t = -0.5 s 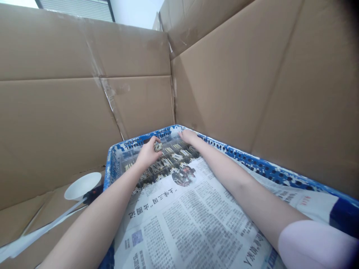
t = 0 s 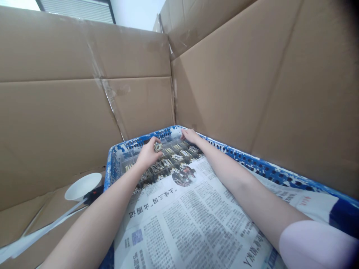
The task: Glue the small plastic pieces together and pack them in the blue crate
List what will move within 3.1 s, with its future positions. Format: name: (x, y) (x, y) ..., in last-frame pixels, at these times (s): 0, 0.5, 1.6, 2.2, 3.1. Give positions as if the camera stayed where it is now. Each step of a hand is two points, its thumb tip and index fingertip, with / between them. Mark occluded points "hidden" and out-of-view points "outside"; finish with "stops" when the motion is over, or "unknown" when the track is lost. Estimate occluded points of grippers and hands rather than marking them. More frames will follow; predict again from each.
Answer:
bunch of small beige plastic pieces: (158, 146) (153, 143) (113, 148) (105, 154) (119, 153)
small stack of beige plastic pieces: hidden hidden (137, 158) (125, 159) hidden
left hand: (160, 153)/(160, 144) (159, 147)/(155, 140) (129, 149)/(120, 144) (120, 151)/(111, 149) (129, 155)/(124, 150)
right hand: (180, 131)/(181, 140) (180, 132)/(182, 140) (135, 151)/(139, 155) (127, 161)/(128, 162) (125, 151)/(123, 154)

